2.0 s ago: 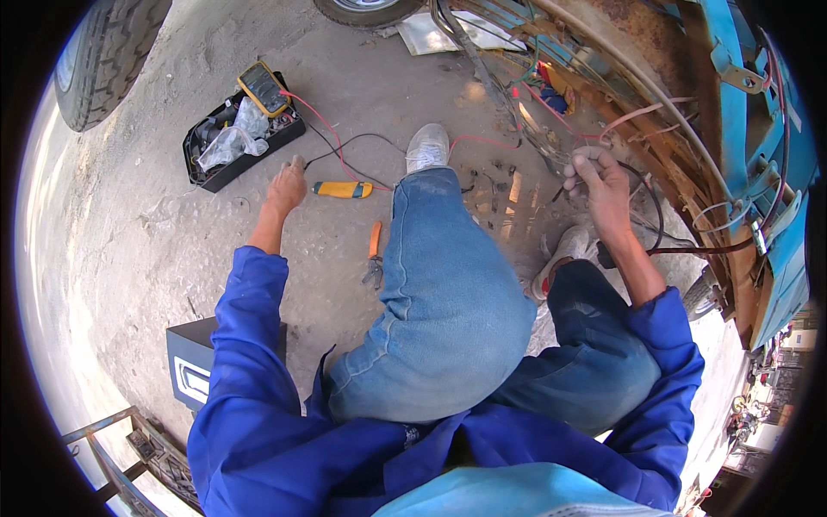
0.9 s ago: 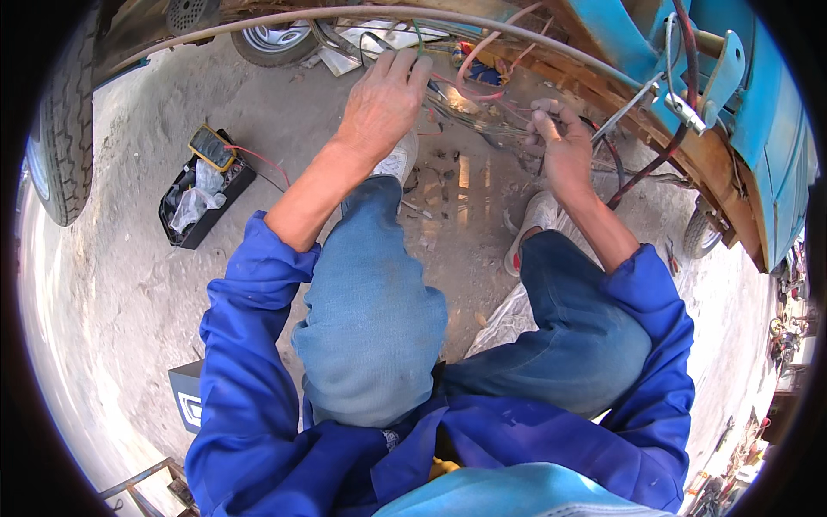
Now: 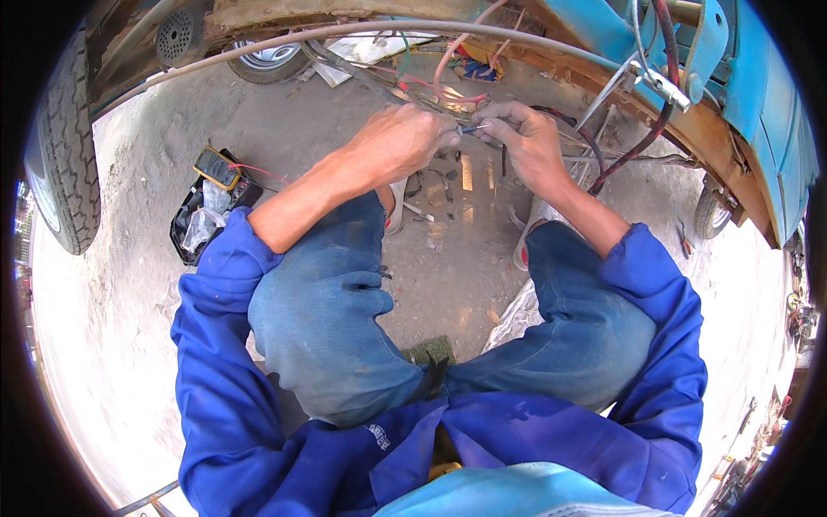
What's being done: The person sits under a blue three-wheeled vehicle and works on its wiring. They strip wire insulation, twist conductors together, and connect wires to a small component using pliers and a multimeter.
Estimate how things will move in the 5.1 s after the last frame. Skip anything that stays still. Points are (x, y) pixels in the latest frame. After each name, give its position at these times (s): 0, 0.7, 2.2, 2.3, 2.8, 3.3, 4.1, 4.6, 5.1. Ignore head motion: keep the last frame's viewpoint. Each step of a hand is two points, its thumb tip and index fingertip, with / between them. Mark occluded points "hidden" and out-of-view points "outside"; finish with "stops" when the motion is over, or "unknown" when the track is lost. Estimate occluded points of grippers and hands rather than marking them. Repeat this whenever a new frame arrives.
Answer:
black and grey multimeter probe: (465, 129) (458, 126) (468, 95) (468, 92) (470, 92) (443, 86) (370, 62) (368, 69) (371, 85)
thick black and red sleeved cable: (504, 150) (471, 151) (556, 128) (540, 126) (531, 119) (543, 122) (570, 101) (558, 109) (558, 109)
left hand: (449, 140)/(440, 135) (443, 138)/(431, 136) (461, 113)/(448, 115) (459, 111)/(446, 114) (463, 111)/(449, 112) (441, 103)/(428, 94) (402, 54)/(404, 62) (402, 62)/(402, 64) (408, 82)/(406, 79)
right hand: (485, 122)/(478, 118) (480, 130)/(475, 122) (490, 85)/(473, 66) (489, 86)/(473, 67) (491, 83)/(478, 78) (527, 77)/(515, 71) (500, 108)/(506, 86) (519, 131)/(529, 119) (508, 158)/(513, 137)

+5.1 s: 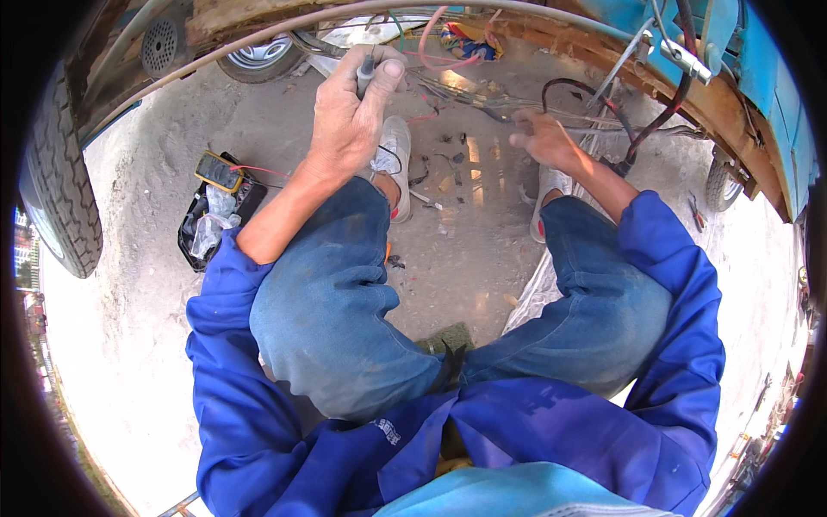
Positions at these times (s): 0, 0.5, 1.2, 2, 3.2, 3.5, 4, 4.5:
black and grey multimeter probe: (366, 72) (397, 124) (451, 145) (441, 109) (399, 62) (403, 67) (409, 77) (393, 99)
thick black and red sleeved cable: (553, 83) (553, 83) (554, 88) (546, 114) (552, 116) (528, 124) (528, 133) (585, 128)
left hand: (403, 66)/(401, 64) (395, 131)/(386, 118) (459, 155)/(450, 146) (454, 121)/(447, 109) (428, 53)/(433, 58) (388, 60)/(395, 73) (436, 75)/(440, 73) (408, 105)/(408, 83)
right hand: (515, 138)/(518, 116) (526, 142)/(550, 147) (527, 114)/(527, 130) (511, 168)/(516, 175) (497, 167)/(488, 153) (499, 147)/(492, 125) (493, 71)/(480, 49) (487, 51)/(474, 46)

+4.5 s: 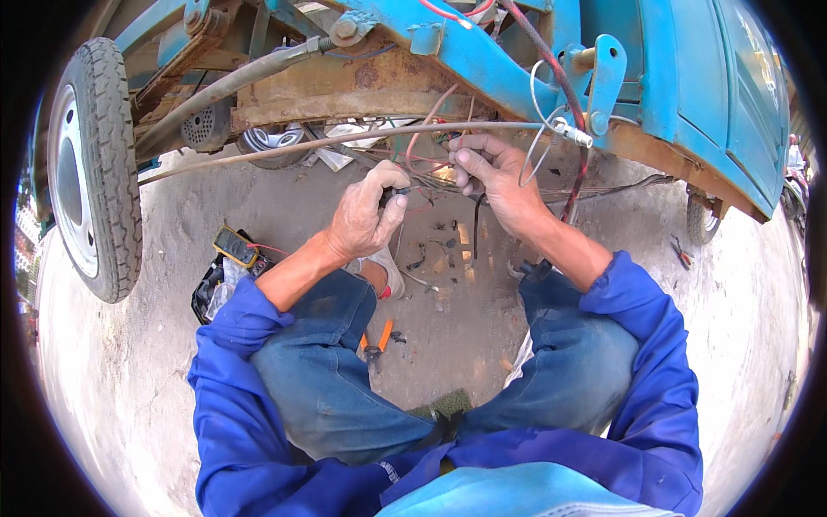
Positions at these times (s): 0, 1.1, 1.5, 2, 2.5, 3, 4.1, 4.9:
black and grey multimeter probe: (392, 194) (447, 164) (448, 165) (448, 165) (445, 168) (455, 166) (454, 171) (437, 188)
thick black and red sleeved cable: (479, 202) (490, 205) (483, 207) (483, 205) (484, 206) hidden (486, 199) (494, 244)
left hand: (403, 198)/(402, 181) (435, 174)/(441, 159) (439, 179)/(443, 162) (443, 177)/(446, 161) (446, 178)/(447, 161) (458, 180)/(453, 164) (459, 181)/(454, 163) outside
right hand: (459, 151)/(451, 147) (463, 166)/(454, 150) (463, 165)/(454, 151) (464, 164)/(456, 152) (462, 157)/(452, 151) (468, 159)/(459, 155) (469, 155)/(461, 157) (447, 154)/(433, 161)

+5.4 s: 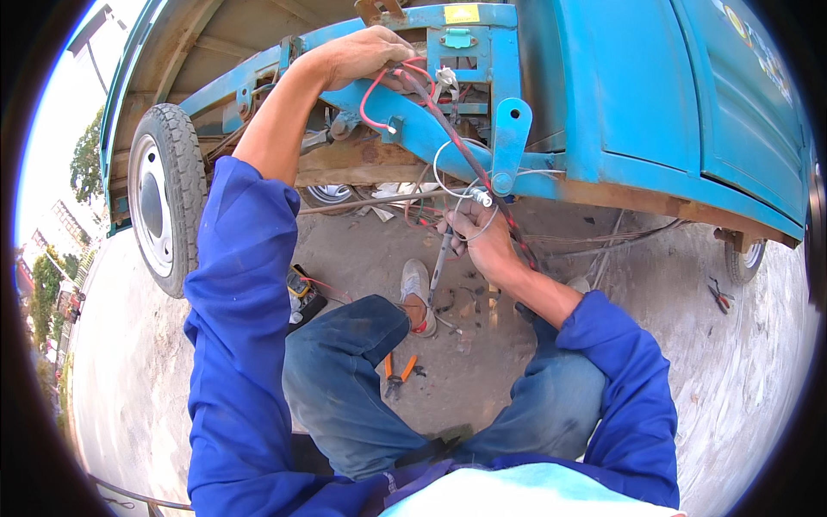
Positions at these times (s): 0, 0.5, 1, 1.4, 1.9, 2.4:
thick black and red sleeved cable: (483, 286) (486, 283) (492, 281) (491, 280) (482, 264) (466, 257)
left hand: (412, 53)/(415, 64) (415, 89)/(427, 70) (421, 66)/(411, 73) (425, 47)/(424, 66) (343, 156)/(346, 148) (388, 177)/(365, 154)

